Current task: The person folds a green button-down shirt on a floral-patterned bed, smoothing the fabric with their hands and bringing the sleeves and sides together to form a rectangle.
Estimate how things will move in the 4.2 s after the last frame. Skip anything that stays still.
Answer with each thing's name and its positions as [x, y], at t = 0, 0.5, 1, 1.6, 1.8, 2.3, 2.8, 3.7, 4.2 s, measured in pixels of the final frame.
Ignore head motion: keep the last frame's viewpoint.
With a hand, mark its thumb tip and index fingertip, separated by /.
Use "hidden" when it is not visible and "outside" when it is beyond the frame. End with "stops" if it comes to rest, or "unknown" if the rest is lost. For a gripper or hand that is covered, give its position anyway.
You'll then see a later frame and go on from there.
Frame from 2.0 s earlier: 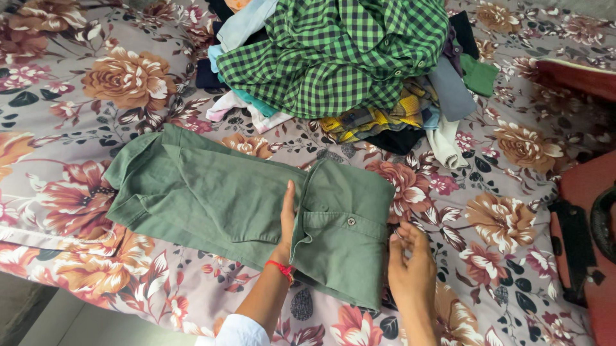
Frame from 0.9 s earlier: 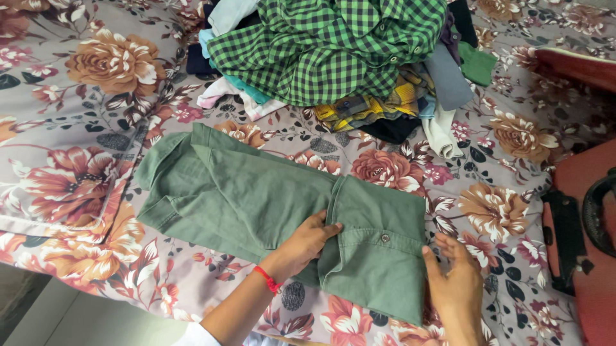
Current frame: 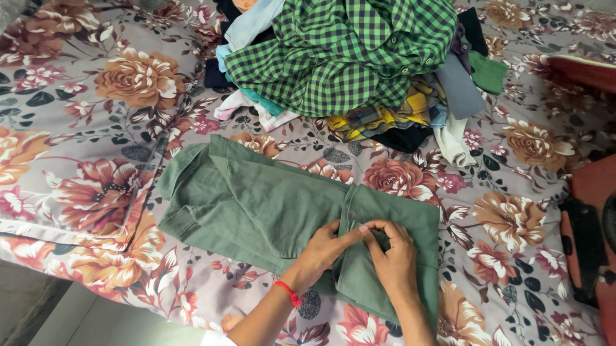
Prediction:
left hand: [360, 227]/[356, 235] [354, 284]/[335, 249] [355, 292]/[340, 272] [346, 284]/[322, 272] [344, 281]/[322, 274] [341, 282]/[326, 260] [360, 262]/[365, 229] [354, 263]/[357, 231] [359, 263]/[358, 232]
right hand: [364, 230]/[370, 225] [367, 226]/[374, 223] [365, 224]/[372, 222] [363, 225]/[370, 223] [362, 224]/[370, 223] [361, 224]/[367, 223] [368, 221]/[373, 220] [433, 255]/[442, 266] [426, 259]/[437, 262]

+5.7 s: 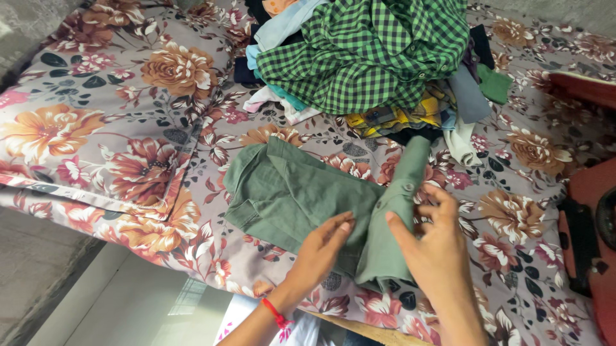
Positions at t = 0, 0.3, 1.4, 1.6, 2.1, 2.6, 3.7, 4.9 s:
olive green button-down shirt: [327, 211] [313, 204] [309, 195] [309, 196] [303, 192] [298, 190] [295, 196] [288, 189]
left hand: [348, 226]/[353, 213] [291, 205]/[316, 213] [273, 197]/[277, 192] [274, 181]/[274, 199] [263, 175]/[259, 189] [264, 156]/[254, 156] [269, 129]/[263, 128] [252, 166]/[255, 161]
right hand: [390, 218]/[430, 191] [312, 216]/[338, 187] [336, 237]/[367, 212] [325, 240]/[359, 211] [315, 235]/[347, 206] [337, 222]/[353, 198] [324, 193]/[349, 174] [320, 203]/[338, 186]

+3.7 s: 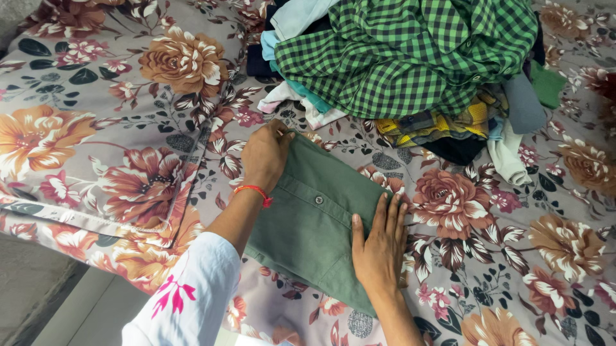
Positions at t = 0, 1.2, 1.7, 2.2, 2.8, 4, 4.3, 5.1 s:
olive green button-down shirt: [321, 217] [316, 214] [527, 154] [363, 244] [351, 228] [358, 240] stops
left hand: [291, 133]/[284, 132] [273, 188]/[275, 174] [426, 242]/[487, 164] [348, 341]/[373, 326] [404, 269]/[427, 252] [416, 271]/[431, 258] [419, 276]/[428, 261] [430, 299]/[425, 271]
right hand: [356, 217]/[388, 194] [353, 234]/[375, 210] [521, 195]/[460, 166] [456, 312]/[455, 290] [422, 253]/[415, 240] [411, 231]/[397, 225] [405, 237]/[394, 232] [428, 217]/[416, 212]

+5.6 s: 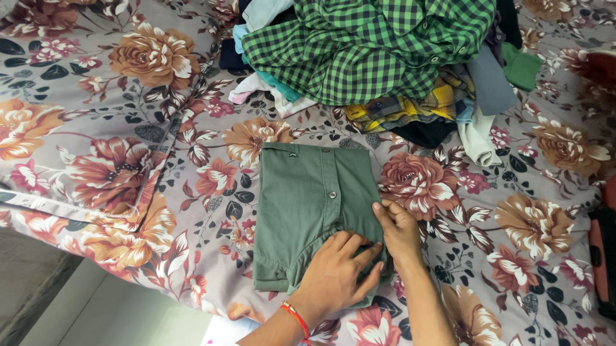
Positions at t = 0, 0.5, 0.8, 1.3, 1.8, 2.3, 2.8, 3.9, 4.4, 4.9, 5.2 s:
olive green button-down shirt: [319, 217] [319, 219] [321, 221] [323, 224] [318, 223] [318, 225] [318, 224] [321, 223] [323, 221] [327, 221] [363, 227]
left hand: [380, 267]/[378, 246] [379, 270]/[379, 249] [381, 269]/[381, 245] [326, 288]/[314, 248] [290, 251]/[292, 245] [305, 281]/[285, 244] [282, 264]/[287, 254] [281, 224]/[256, 212] [283, 227]/[269, 211] [281, 229]/[276, 216] [333, 265]/[320, 253]
right hand: [375, 204]/[370, 202] [369, 212]/[376, 196] [389, 207]/[398, 200] [398, 205]/[398, 203] [354, 236]/[357, 224] [361, 254]/[381, 236] [378, 261]/[379, 247] [379, 263]/[379, 249] [376, 261]/[386, 245] [374, 254]/[387, 235] [426, 224]/[448, 203]

